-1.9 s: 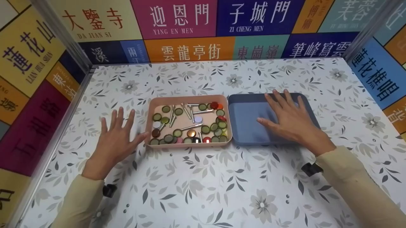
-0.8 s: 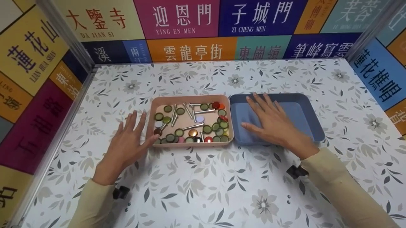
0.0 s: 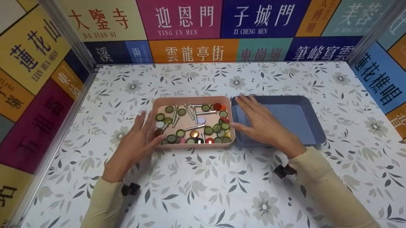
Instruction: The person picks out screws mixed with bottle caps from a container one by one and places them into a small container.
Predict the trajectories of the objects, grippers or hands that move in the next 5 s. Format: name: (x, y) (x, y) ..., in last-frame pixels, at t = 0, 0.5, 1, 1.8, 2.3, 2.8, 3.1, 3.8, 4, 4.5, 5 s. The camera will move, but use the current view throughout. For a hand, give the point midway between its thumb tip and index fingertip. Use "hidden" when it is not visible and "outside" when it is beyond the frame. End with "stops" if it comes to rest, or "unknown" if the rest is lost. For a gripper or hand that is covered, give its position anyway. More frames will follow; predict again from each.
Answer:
right hand: (237, 108) (230, 108) (224, 110) (221, 107) (218, 106) (220, 110) stops

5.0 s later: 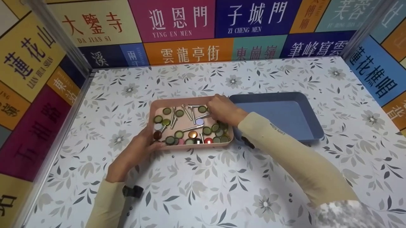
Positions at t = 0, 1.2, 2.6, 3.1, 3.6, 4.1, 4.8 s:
long silver screw: (205, 116) (210, 105) (231, 101) (239, 100) (241, 102) (240, 103) (240, 105)
right hand: (217, 110) (223, 102) (246, 97) (254, 96) (255, 97) (255, 98) (253, 101)

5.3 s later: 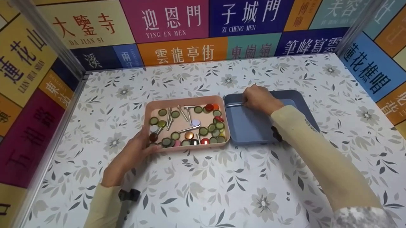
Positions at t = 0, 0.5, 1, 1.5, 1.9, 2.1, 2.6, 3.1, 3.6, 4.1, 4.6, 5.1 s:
right hand: (249, 102) (249, 101) (246, 97) (236, 98) (223, 105) (218, 108) (208, 116) (200, 120) (197, 123) (198, 125) (198, 126) (201, 119)

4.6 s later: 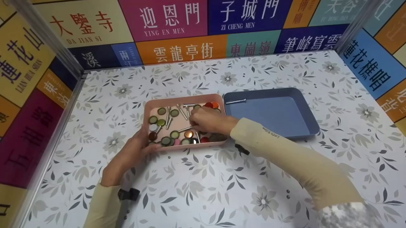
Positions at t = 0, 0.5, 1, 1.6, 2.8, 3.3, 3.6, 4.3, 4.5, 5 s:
long silver screw: (187, 129) (190, 122) (200, 116) (213, 107) (236, 102) stops
right hand: (197, 124) (201, 118) (211, 113) (226, 104) (248, 98) stops

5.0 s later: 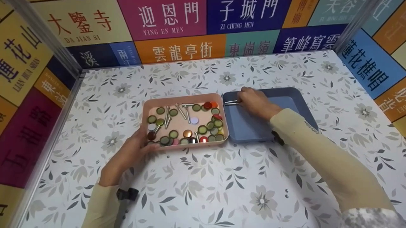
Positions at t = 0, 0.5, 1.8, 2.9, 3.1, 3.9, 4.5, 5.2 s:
long silver screw: (197, 137) (197, 137) (197, 137) (197, 137) (197, 137) (197, 137) (197, 136) (202, 130)
right hand: (245, 100) (243, 97) (218, 111) (200, 128) (199, 131) (201, 131) (203, 131) (209, 123)

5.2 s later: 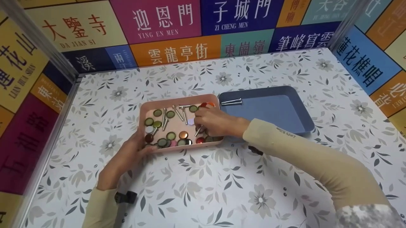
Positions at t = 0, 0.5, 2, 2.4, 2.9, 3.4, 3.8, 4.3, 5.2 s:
long silver screw: (199, 130) (203, 120) (228, 100) (231, 103) (233, 105) stops
right hand: (206, 124) (212, 116) (235, 96) (239, 97) (241, 101) stops

